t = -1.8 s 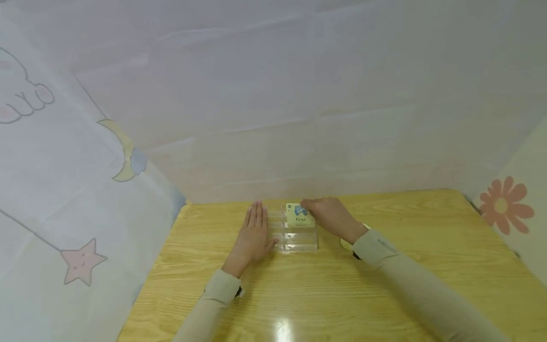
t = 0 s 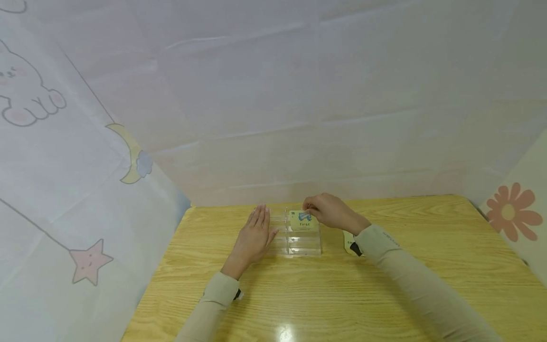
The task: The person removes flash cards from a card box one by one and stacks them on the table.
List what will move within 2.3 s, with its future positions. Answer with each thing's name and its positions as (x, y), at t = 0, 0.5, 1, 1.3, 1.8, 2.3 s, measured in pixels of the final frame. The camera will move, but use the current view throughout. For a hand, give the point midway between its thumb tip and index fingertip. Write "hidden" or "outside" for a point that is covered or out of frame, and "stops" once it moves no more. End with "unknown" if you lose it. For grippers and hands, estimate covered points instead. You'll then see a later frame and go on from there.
yellow flash card reading 'first': (303, 220) (304, 218) (304, 215) (304, 211) (309, 208) (319, 214)
right hand: (311, 214) (311, 212) (312, 208) (313, 205) (322, 200) (331, 203)

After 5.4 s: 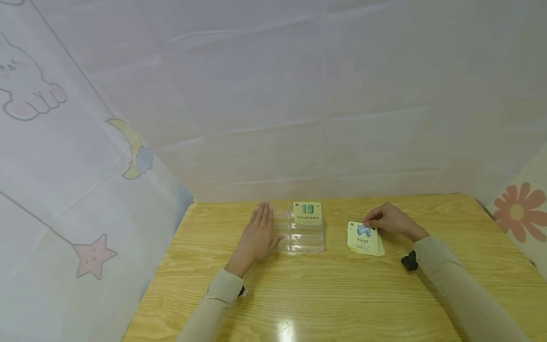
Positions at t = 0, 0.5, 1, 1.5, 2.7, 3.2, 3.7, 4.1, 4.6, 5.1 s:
right hand: (370, 225) (370, 225) (369, 218) (362, 213) (333, 204) (321, 206) (315, 210) (313, 213) stops

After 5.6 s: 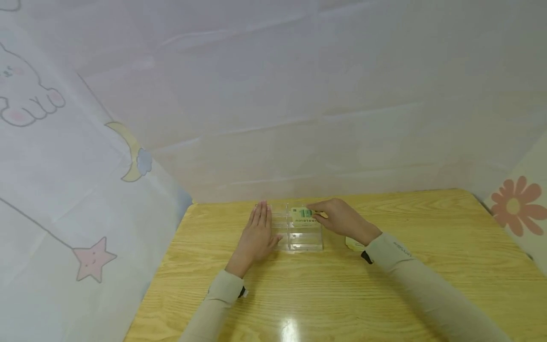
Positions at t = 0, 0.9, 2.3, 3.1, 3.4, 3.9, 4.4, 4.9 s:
yellow flash card reading '19 nineteen': (305, 218) (309, 204) (353, 220) (364, 233) stops
right hand: (315, 214) (323, 201) (366, 209) (374, 222) (374, 223) stops

